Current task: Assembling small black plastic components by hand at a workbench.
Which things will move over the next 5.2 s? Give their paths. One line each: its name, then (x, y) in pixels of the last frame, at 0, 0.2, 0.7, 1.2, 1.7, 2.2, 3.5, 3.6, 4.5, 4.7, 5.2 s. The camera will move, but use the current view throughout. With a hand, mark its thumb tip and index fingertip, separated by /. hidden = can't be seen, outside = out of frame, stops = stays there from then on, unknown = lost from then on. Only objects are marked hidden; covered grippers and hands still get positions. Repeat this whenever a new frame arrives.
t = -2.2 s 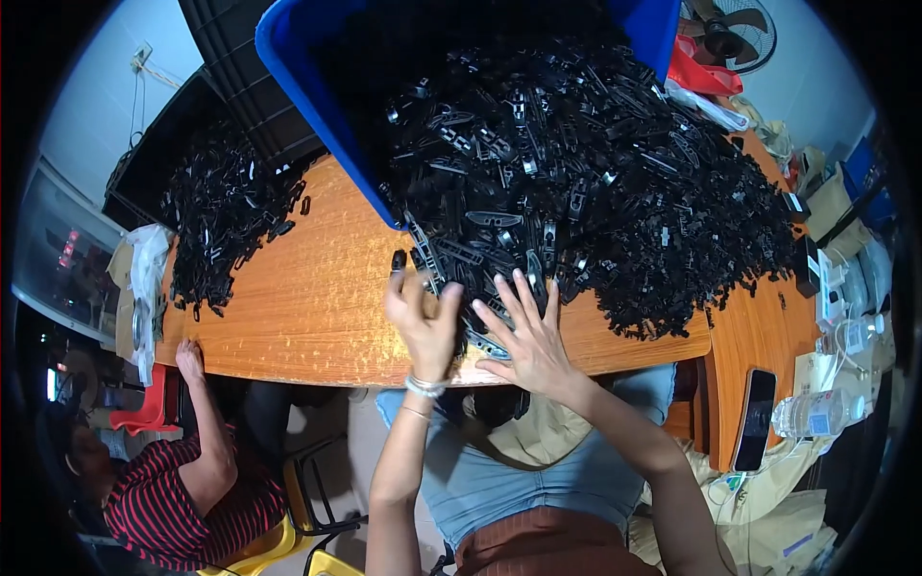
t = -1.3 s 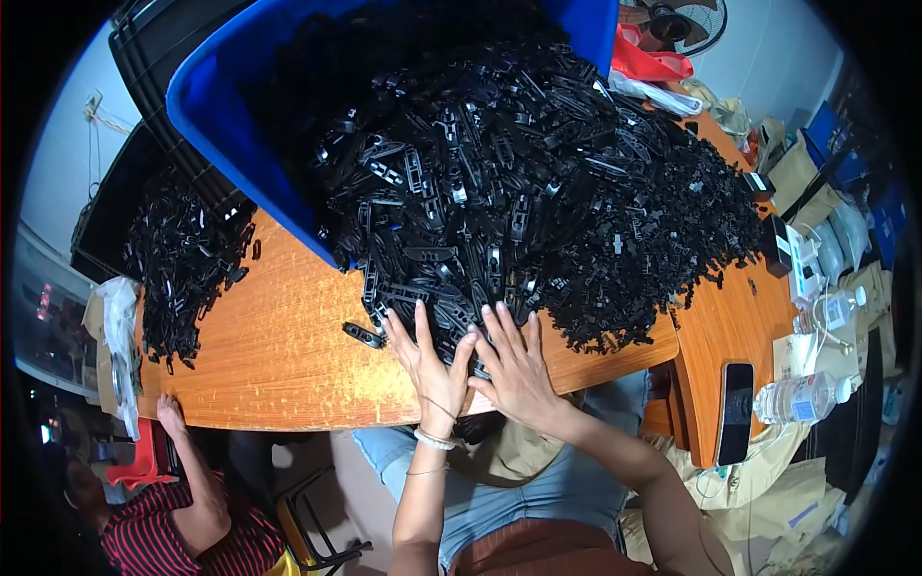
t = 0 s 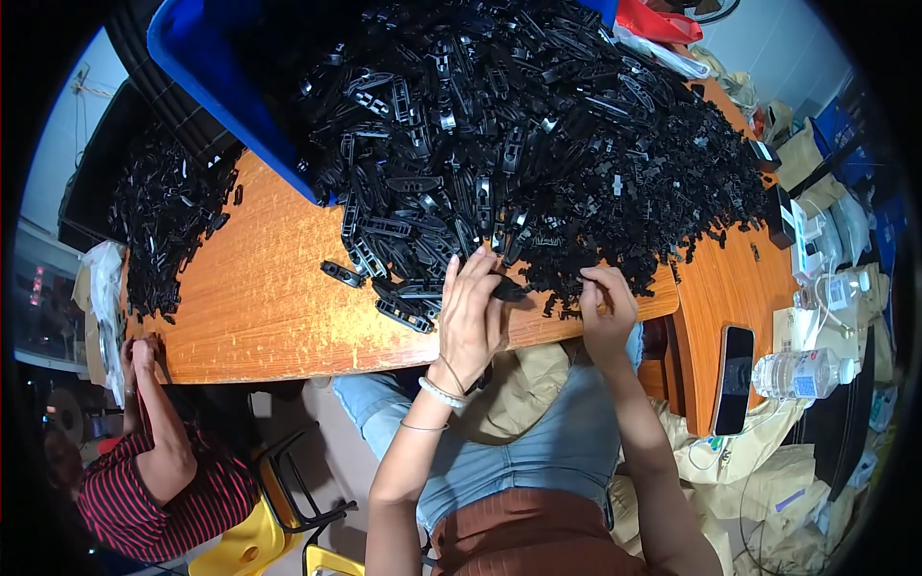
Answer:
black oblong plastic housing: (504, 288) (482, 293) (510, 329) (486, 345) (506, 355) (483, 368) hidden hidden hidden hidden hidden
black oblong plastic housing: hidden hidden hidden hidden hidden hidden (447, 298) (467, 318) (490, 371) (482, 387) hidden
small black plastic clip: hidden hidden (524, 314) (496, 341) (502, 343) (504, 360) hidden hidden hidden hidden hidden
left hand: (493, 296)/(497, 275) (487, 303)/(479, 282) (523, 338)/(522, 307) (505, 352)/(499, 328) (502, 359)/(491, 319) (502, 377)/(499, 354) (456, 308)/(431, 306) (480, 333)/(450, 333) (488, 378)/(481, 364) (471, 383)/(474, 367) (327, 287)/(325, 271)
right hand: (588, 283)/(585, 269) (598, 278)/(594, 266) (534, 333)/(527, 322) (517, 341)/(511, 332) (522, 343)/(516, 332) (524, 366)/(511, 359) (550, 283)/(551, 283) (543, 295)/(544, 293) (504, 383)/(498, 361) (502, 396)/(491, 375) (584, 332)/(583, 323)

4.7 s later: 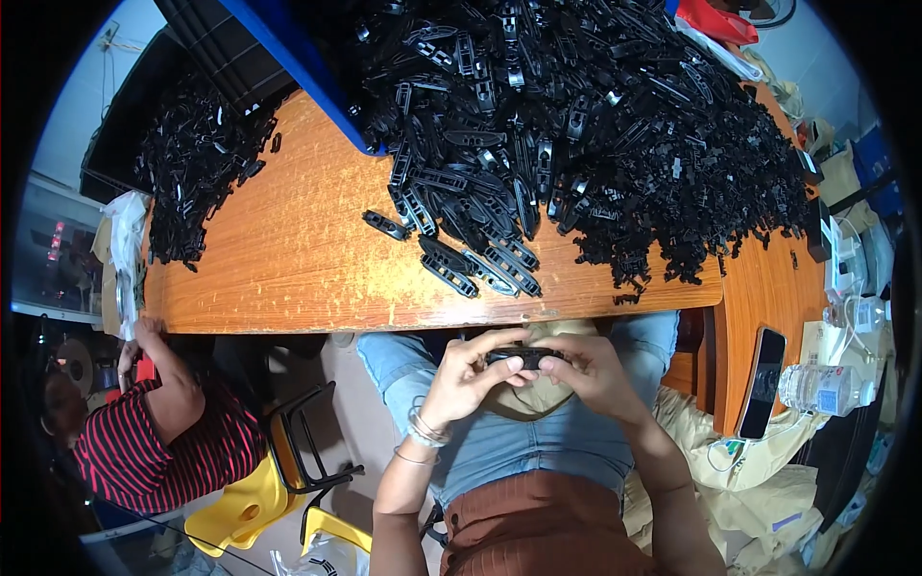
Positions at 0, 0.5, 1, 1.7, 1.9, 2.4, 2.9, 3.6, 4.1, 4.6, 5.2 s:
black oblong plastic housing: (385, 225) (376, 225) (540, 349) (525, 370) hidden hidden hidden hidden hidden hidden hidden
black oblong plastic housing: (448, 275) (448, 275) (448, 275) (448, 275) (448, 275) (461, 283) (445, 275) (517, 313) (511, 335) (527, 353) hidden
black oblong plastic housing: (447, 256) (447, 256) (447, 256) (447, 256) (447, 256) (448, 269) (426, 275) (426, 275) (426, 275) (426, 275) (445, 302)
small black plastic clip: (627, 300) (621, 299) (565, 347) hidden hidden hidden hidden hidden hidden hidden hidden
small black plastic clip: hidden hidden hidden hidden hidden hidden (554, 267) (541, 300) (530, 328) hidden hidden
left hand: (513, 351)/(517, 335) (367, 238)/(367, 222) (548, 360)/(547, 337) (514, 361)/(522, 348) (457, 309)/(457, 294) (447, 298)/(446, 284) (439, 285)/(429, 281) (521, 329)/(513, 305) (528, 342)/(522, 314) (509, 344)/(517, 333) (460, 305)/(447, 289)
right hand: (543, 368)/(534, 345) (629, 312)/(631, 303) (588, 347)/(590, 336) (545, 376)/(536, 354) (581, 315)/(573, 302) (591, 272)/(590, 263) (563, 274)/(564, 260) (559, 303)/(551, 291) (550, 327)/(545, 316) (543, 359)/(538, 340) (563, 250)/(562, 246)

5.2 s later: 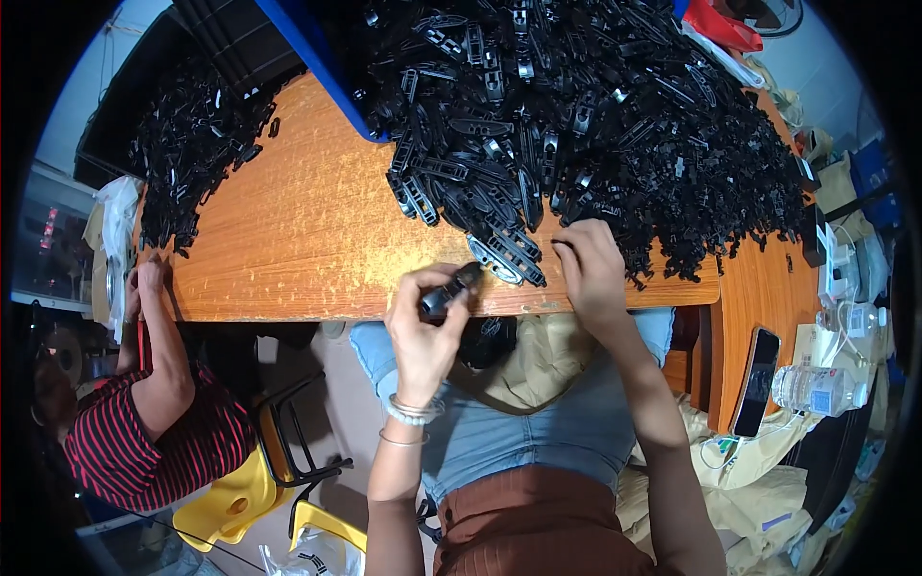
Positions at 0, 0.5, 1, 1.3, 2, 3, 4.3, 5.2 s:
black oblong plastic housing: (451, 289) (516, 321) (525, 335) (531, 333) hidden hidden hidden hidden
black oblong plastic housing: (494, 261) (494, 261) (494, 261) (494, 261) (494, 261) (540, 330) hidden hidden
small black plastic clip: hidden (537, 308) (538, 330) (547, 331) hidden hidden hidden hidden
left hand: (460, 295)/(448, 278) (527, 331)/(515, 312) (539, 348)/(533, 318) (541, 345)/(538, 319) (497, 298)/(500, 278) (532, 327)/(530, 294) (522, 318)/(525, 303) (521, 295)/(524, 261)
right hand: (564, 243)/(564, 238) (561, 309)/(553, 295) (556, 330)/(552, 320) (569, 331)/(567, 322) (561, 326)/(555, 311) (569, 304)/(564, 292) (560, 351)/(552, 349) (554, 310)/(554, 294)

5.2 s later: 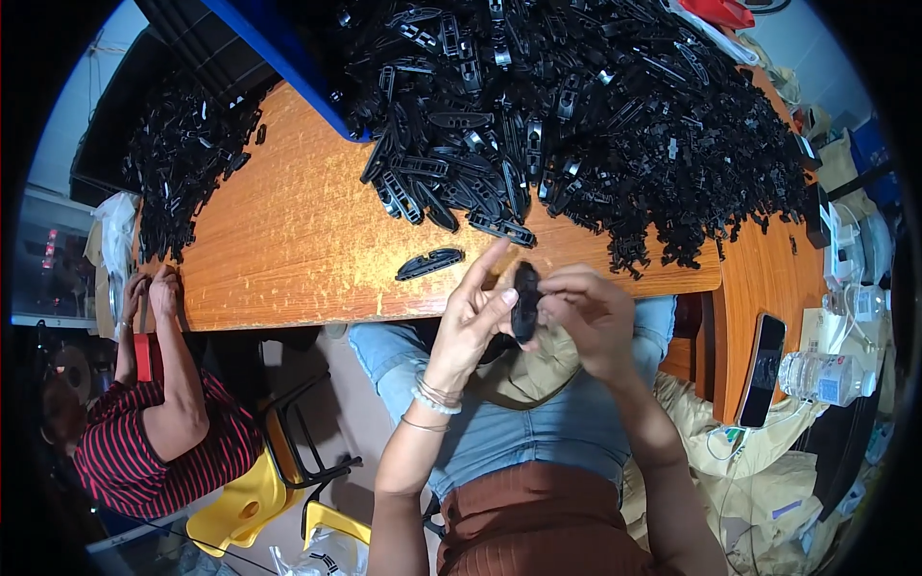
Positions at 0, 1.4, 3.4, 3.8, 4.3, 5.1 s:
black oblong plastic housing: (429, 264) (433, 262) (526, 334) hidden hidden hidden
black oblong plastic housing: (501, 229) (501, 229) (501, 229) (501, 229) (485, 258) (507, 314)
small black plastic clip: hidden hidden (597, 254) (597, 254) (584, 258) (526, 308)
left hand: (511, 290)/(514, 255) (432, 275)/(421, 256) (528, 341)/(522, 330) (506, 287)/(514, 270) (486, 266)/(481, 240) (525, 325)/(523, 300)
right hand: (545, 305)/(544, 288) (614, 290)/(610, 284) (542, 353)/(535, 326) (568, 335)/(558, 322) (592, 261)/(594, 255) (543, 312)/(543, 303)

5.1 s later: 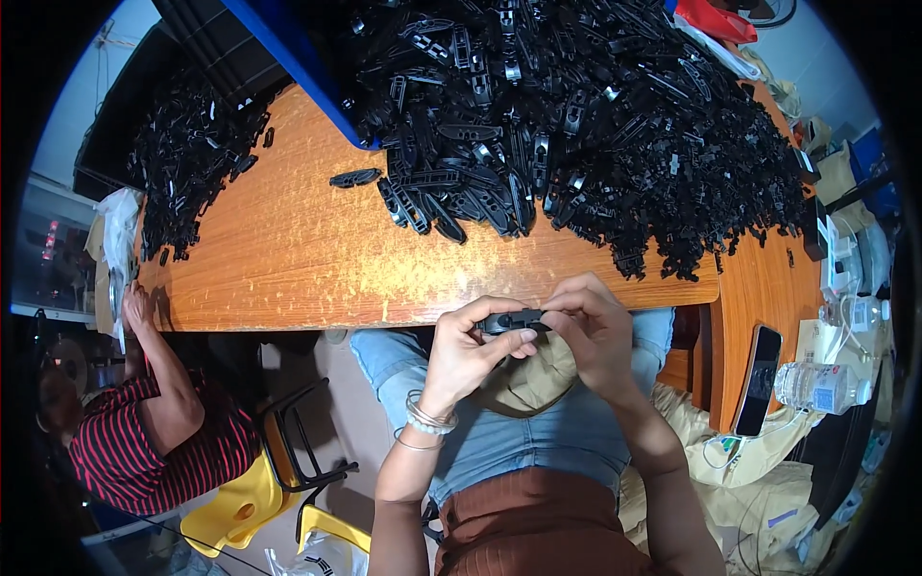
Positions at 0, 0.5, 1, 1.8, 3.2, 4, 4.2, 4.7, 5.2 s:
black oblong plastic housing: (354, 177) (354, 177) (343, 188) (521, 305) (526, 329) hidden hidden hidden hidden
black oblong plastic housing: (444, 219) (444, 219) (444, 219) (444, 219) (444, 219) (432, 223) (432, 227) (523, 293) (521, 309)
small black plastic clip: hidden hidden hidden (584, 264) (543, 325) hidden hidden hidden hidden
small black plastic clip: hidden hidden hidden hidden hidden hidden hidden (552, 285) (538, 302)
left hand: (527, 334)/(525, 310) (504, 315)/(513, 300) (351, 201)/(345, 184) (528, 313)/(522, 284) (538, 341)/(539, 318) (448, 218)/(428, 234) (453, 234)/(434, 248) (520, 308)/(515, 283) (526, 317)/(522, 300)
right hand: (545, 322)/(546, 313) (536, 337)/(530, 317) (627, 290)/(626, 277) (589, 270)/(594, 257) (566, 323)/(564, 314) (529, 254)/(534, 243) (538, 228)/(538, 223) (573, 284)/(563, 272) (554, 313)/(549, 295)

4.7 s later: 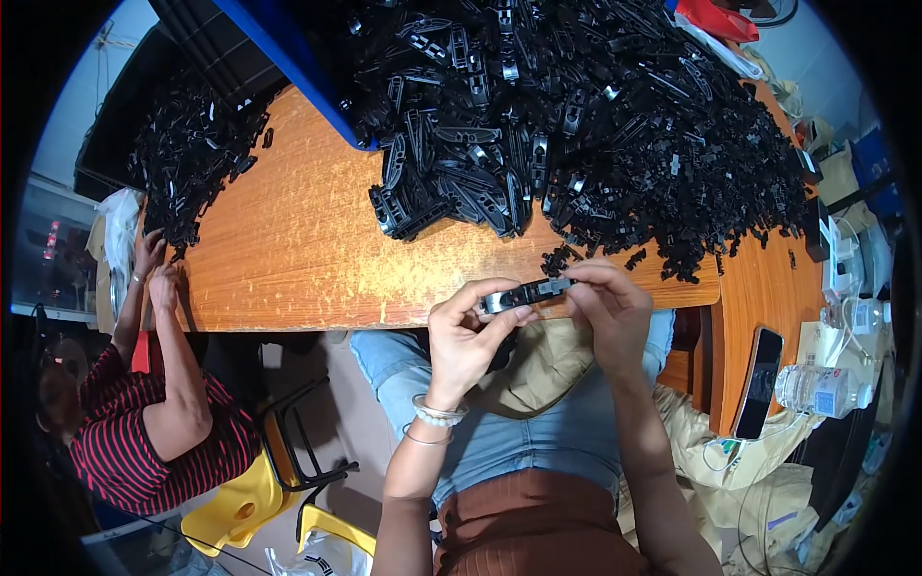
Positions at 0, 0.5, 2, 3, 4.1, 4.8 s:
black oblong plastic housing: (422, 219) (422, 219) (534, 330) (520, 338) hidden hidden
black oblong plastic housing: (392, 210) (392, 210) (392, 210) (392, 210) (477, 298) (515, 336)
small black plastic clip: (552, 287) (537, 303) hidden hidden hidden hidden
small black plastic clip: hidden hidden hidden hidden (570, 291) (544, 321)
left hand: (520, 310)/(514, 284) (525, 319)/(521, 302) (531, 329)/(529, 306) (524, 343)/(524, 329) (487, 304)/(473, 285) (531, 345)/(530, 323)
right hand: (573, 286)/(563, 274) (553, 315)/(548, 296) (551, 325)/(549, 316) (541, 350)/(532, 329) (579, 298)/(572, 294) (558, 332)/(561, 322)

